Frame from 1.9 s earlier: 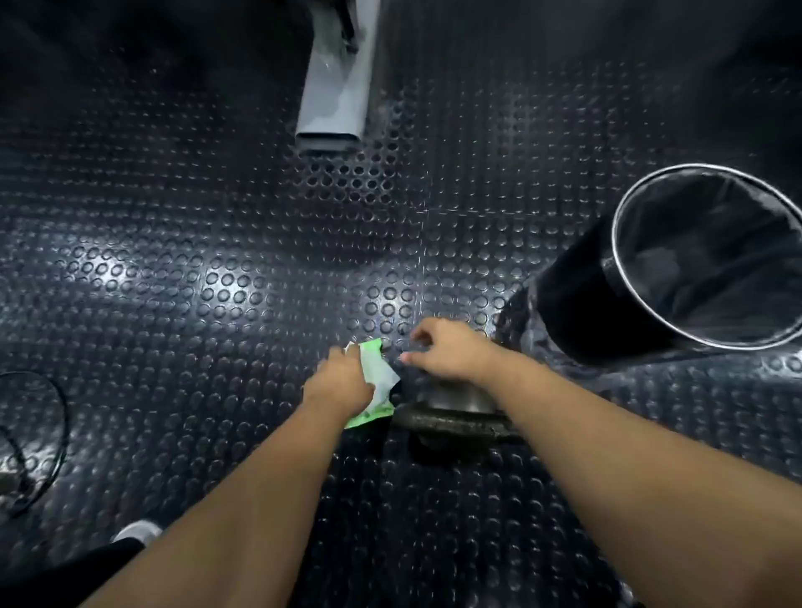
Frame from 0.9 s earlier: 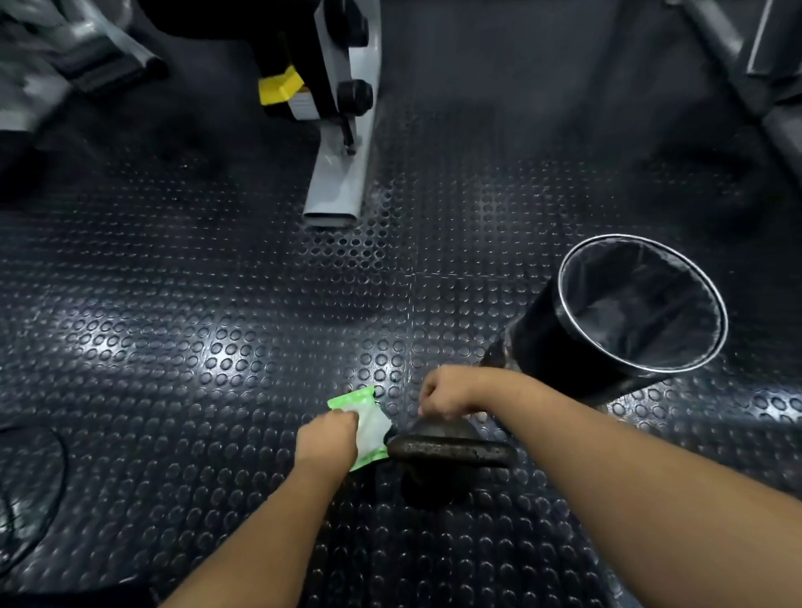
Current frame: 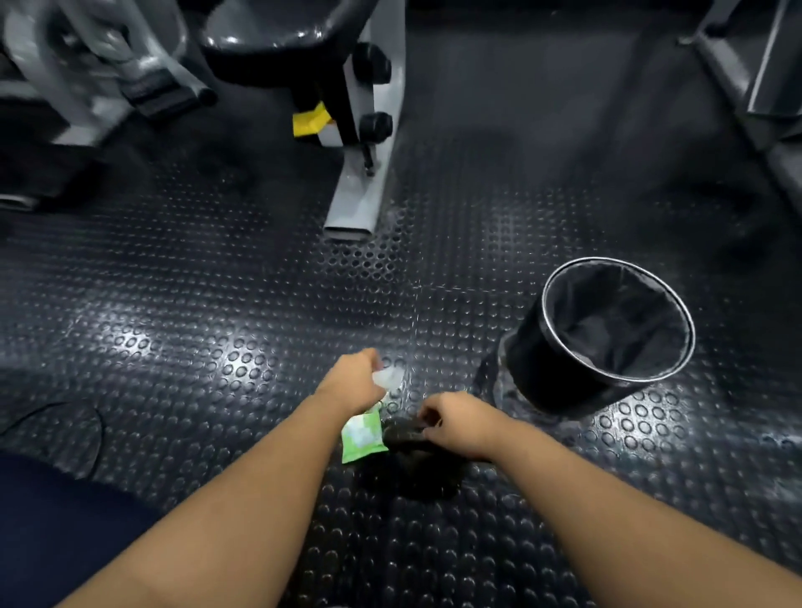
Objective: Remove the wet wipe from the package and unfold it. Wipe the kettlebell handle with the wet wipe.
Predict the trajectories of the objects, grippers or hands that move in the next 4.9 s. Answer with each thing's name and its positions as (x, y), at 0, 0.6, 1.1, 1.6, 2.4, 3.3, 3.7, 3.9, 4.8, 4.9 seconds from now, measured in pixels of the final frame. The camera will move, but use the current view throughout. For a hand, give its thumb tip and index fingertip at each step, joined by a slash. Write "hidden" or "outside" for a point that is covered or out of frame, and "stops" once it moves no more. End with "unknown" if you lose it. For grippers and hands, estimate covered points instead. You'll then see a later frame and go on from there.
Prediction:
white wet wipe: (387, 379) (457, 359) (496, 345) (549, 423) (513, 444) (484, 435) (483, 447) (479, 441) (482, 454) (485, 448)
left hand: (373, 389)/(378, 375) (458, 341)/(452, 337) (466, 279)/(475, 312) (508, 377)/(500, 365) (549, 426)/(529, 448) (447, 442)/(461, 429) (447, 438)/(460, 424) (442, 437)/(456, 424) (443, 442)/(459, 436) (444, 442)/(460, 434)
right hand: (427, 431)/(425, 423) (466, 346)/(463, 346) (544, 332)/(531, 319) (642, 370)/(588, 371) (526, 390)/(501, 406) (499, 422)/(471, 436) (492, 407)/(487, 427) (492, 408)/(468, 430) (470, 403)/(467, 427) (470, 395)/(467, 424)

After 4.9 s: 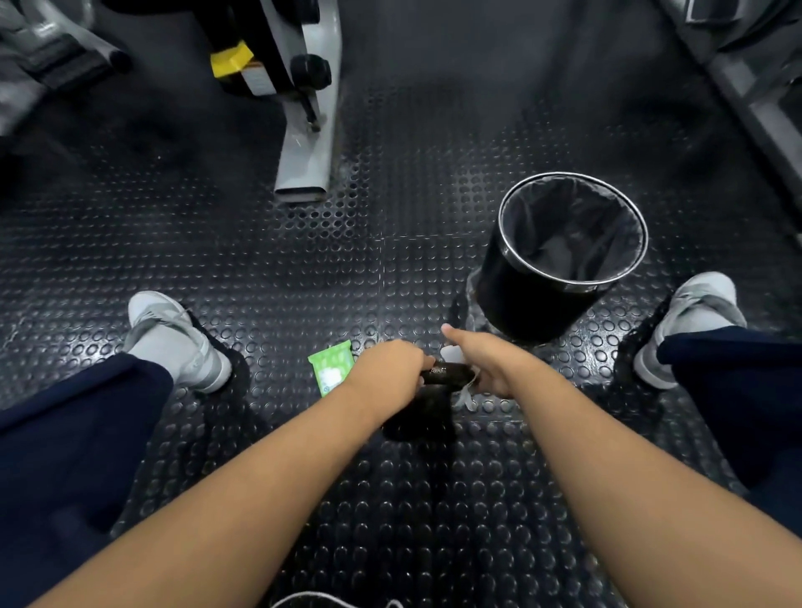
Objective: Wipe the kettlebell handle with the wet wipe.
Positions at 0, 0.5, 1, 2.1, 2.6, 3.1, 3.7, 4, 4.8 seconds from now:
white wet wipe: (459, 374) (453, 395) (455, 377) (457, 386) (469, 385) (471, 371) (466, 383) (457, 372) (457, 399)
right hand: (437, 323)/(439, 356) (447, 331)/(442, 356) (459, 331)/(447, 365) (448, 324)/(443, 365) (433, 321)/(444, 349) (450, 323)/(453, 352) (460, 326)/(450, 359) (449, 312)/(440, 347) (459, 341)/(440, 380)

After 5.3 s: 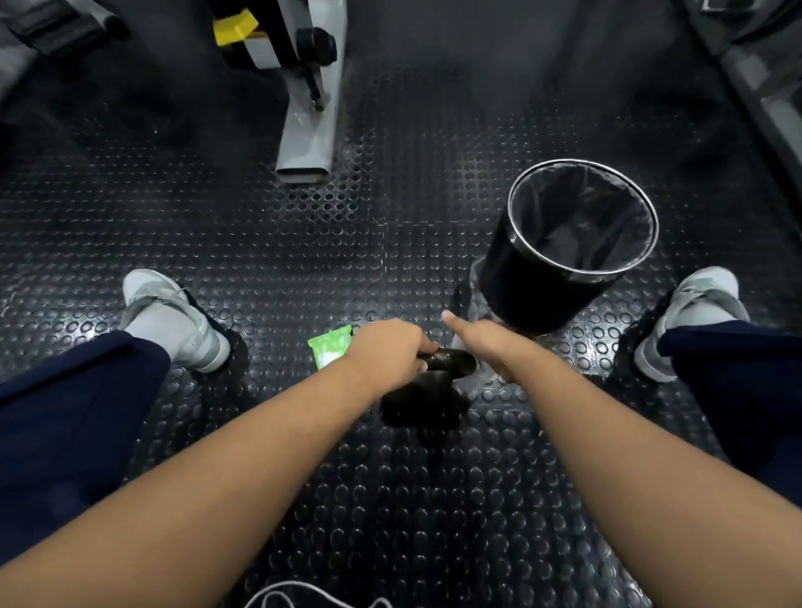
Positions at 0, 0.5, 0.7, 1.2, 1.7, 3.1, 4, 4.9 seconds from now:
white wet wipe: (475, 377) (461, 386) (471, 381) (480, 378) (446, 348) (485, 367) (469, 386) (474, 376)
right hand: (441, 307)/(449, 347) (462, 305)/(452, 341) (448, 301)/(456, 338) (440, 299)/(456, 329) (434, 306)/(448, 346) (438, 297)/(456, 363) (440, 311)/(437, 355) (433, 302)/(448, 333)

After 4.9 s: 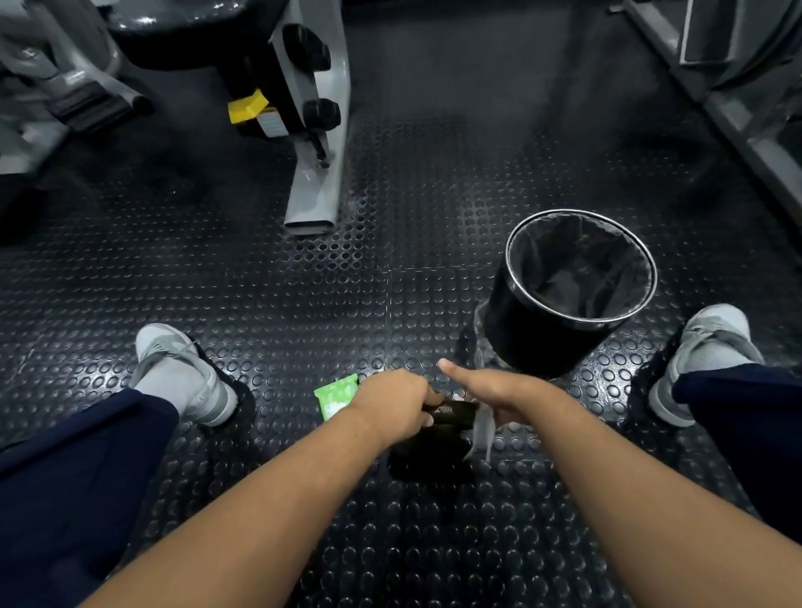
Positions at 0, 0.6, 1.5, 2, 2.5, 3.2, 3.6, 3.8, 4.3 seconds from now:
white wet wipe: (482, 429) (477, 436) hidden hidden (486, 431) (486, 429) (469, 448) (456, 435) (452, 431)
left hand: (432, 414)/(446, 397) (433, 413)/(446, 396) (427, 415)/(434, 410) (431, 413)/(438, 405) (432, 412)/(445, 391) stops
right hand: (436, 355)/(454, 383) (440, 366)/(446, 415) (419, 362)/(441, 387) (430, 356)/(449, 377) (458, 353)/(471, 383) (446, 349)/(460, 380) (493, 378)/(457, 418) (498, 376)/(456, 409) (500, 370)/(457, 394)

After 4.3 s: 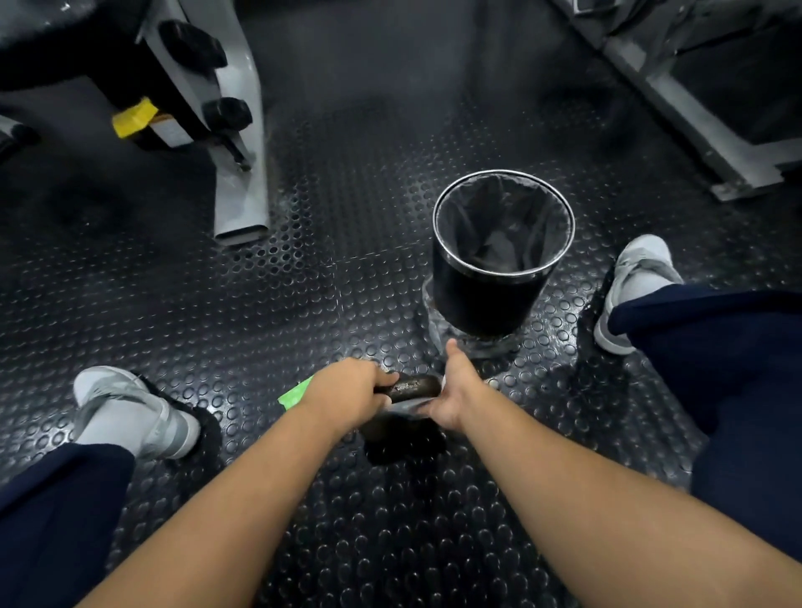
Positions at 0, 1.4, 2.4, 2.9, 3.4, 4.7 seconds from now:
right hand: (446, 338)/(409, 369) (426, 333)/(399, 362) (426, 320)/(407, 354) (424, 317)/(395, 350) (430, 318)/(400, 353) (428, 316)/(417, 350)

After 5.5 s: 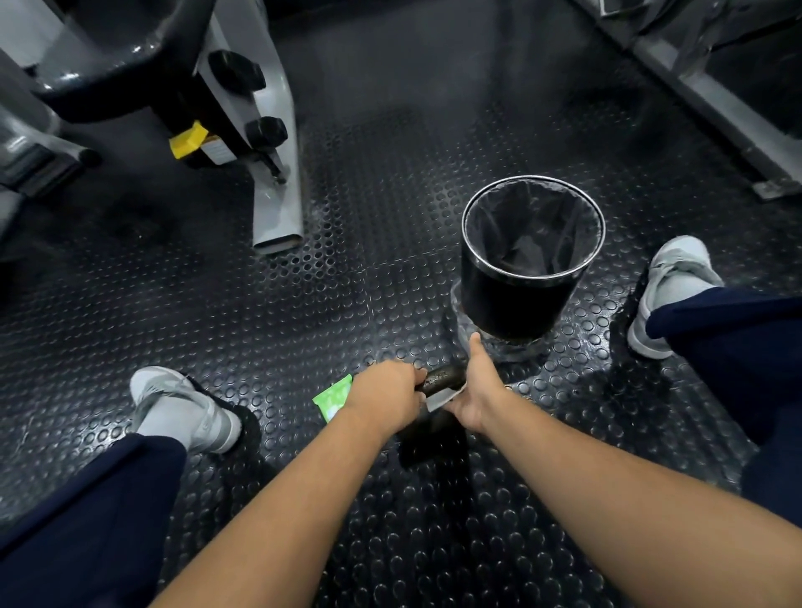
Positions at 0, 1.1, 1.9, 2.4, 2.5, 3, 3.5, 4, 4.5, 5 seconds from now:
white wet wipe: (442, 397) (433, 403) (445, 403) (446, 407) (444, 401) (446, 410) (446, 409) (472, 412) (431, 422) (450, 393)
left hand: (421, 389)/(425, 371) (411, 401)/(431, 372) (412, 404)/(427, 370) (415, 403)/(432, 370) (413, 402)/(430, 369) (412, 403)/(429, 370) (401, 392)/(417, 384) (493, 421)/(482, 412) (420, 420)/(429, 415) (473, 415)/(468, 416)
right hand: (472, 330)/(431, 360) (454, 334)/(431, 366) (473, 338)/(431, 374) (470, 341)/(430, 383) (469, 333)/(433, 364) (460, 341)/(430, 381) (460, 349)/(434, 382) (473, 396)/(464, 415) (461, 385)/(445, 374) (463, 384)/(447, 368)

